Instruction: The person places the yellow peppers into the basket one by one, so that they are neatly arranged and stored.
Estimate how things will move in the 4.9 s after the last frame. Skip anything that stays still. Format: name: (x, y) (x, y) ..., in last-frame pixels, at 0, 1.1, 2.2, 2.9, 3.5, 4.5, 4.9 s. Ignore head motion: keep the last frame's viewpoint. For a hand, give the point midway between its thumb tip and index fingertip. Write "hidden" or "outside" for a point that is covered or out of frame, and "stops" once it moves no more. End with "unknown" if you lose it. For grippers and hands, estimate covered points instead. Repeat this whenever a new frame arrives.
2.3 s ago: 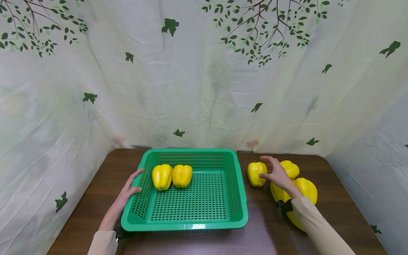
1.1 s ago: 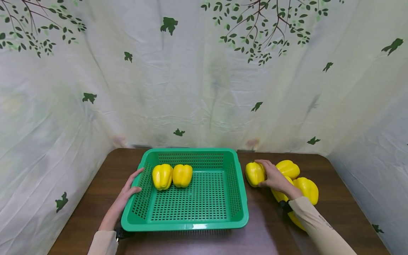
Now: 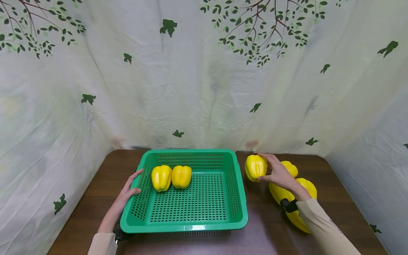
yellow bell pepper: (256, 168) (244, 163) (217, 167) (204, 168) (201, 169) (201, 175) (201, 176)
right hand: (252, 166) (241, 160) (213, 164) (200, 165) (197, 166) (196, 172) (195, 174)

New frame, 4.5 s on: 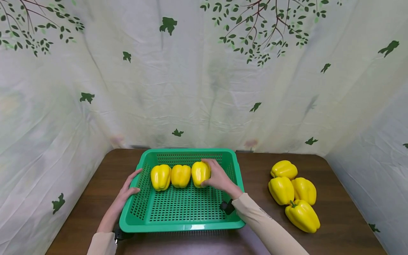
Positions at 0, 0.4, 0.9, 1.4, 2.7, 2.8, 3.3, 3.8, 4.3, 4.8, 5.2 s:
right hand: (196, 171) (195, 174) (198, 173) (202, 168) (230, 162) (233, 162) (247, 163) (262, 166) (271, 171) (274, 178) (273, 182)

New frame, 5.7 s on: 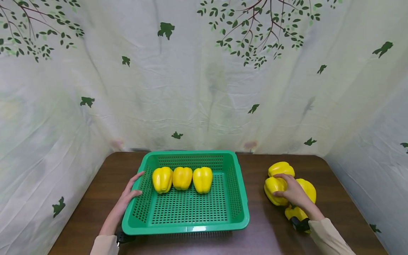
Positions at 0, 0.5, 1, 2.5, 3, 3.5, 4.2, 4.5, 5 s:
yellow bell pepper: (276, 191) (268, 189) (263, 189) (259, 173) (248, 172) (235, 174) (216, 182) (206, 185) (191, 189)
right hand: (267, 185) (260, 181) (255, 183) (252, 171) (241, 169) (230, 172) (208, 179) (198, 183) (182, 188)

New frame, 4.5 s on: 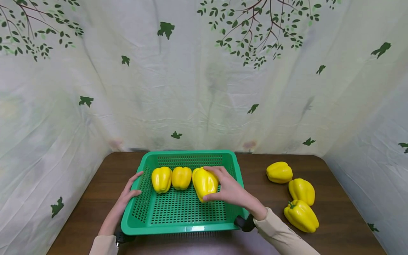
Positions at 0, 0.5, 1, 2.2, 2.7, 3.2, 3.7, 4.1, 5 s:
yellow bell pepper: (206, 185) (191, 189) (178, 195) (164, 204) (161, 204) (158, 208) stops
right hand: (198, 182) (182, 187) (169, 194) (156, 202) (153, 203) (151, 206) (152, 208) (153, 206) (179, 186)

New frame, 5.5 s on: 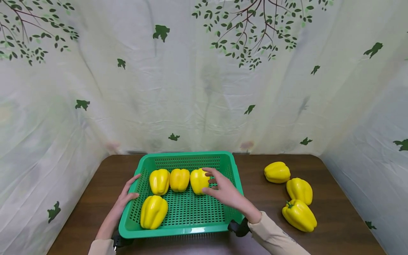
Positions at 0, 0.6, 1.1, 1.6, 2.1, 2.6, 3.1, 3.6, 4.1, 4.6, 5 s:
yellow bell pepper: (277, 172) (277, 172) (277, 172) (277, 172) (277, 172) (277, 172) (276, 171) (275, 171) (270, 173) (264, 176) (263, 176)
right hand: (196, 178) (217, 176) (230, 174) (248, 172) (259, 171) (267, 169) (272, 169) (270, 170) (265, 171) (259, 173) (259, 174)

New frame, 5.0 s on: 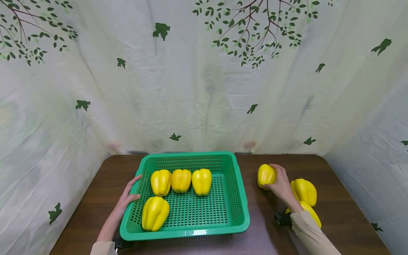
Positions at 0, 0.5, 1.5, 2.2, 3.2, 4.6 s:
yellow bell pepper: (266, 176) (266, 175) (250, 169) (228, 178) (206, 193) (186, 205)
right hand: (262, 175) (261, 173) (245, 166) (223, 175) (199, 190) (179, 203)

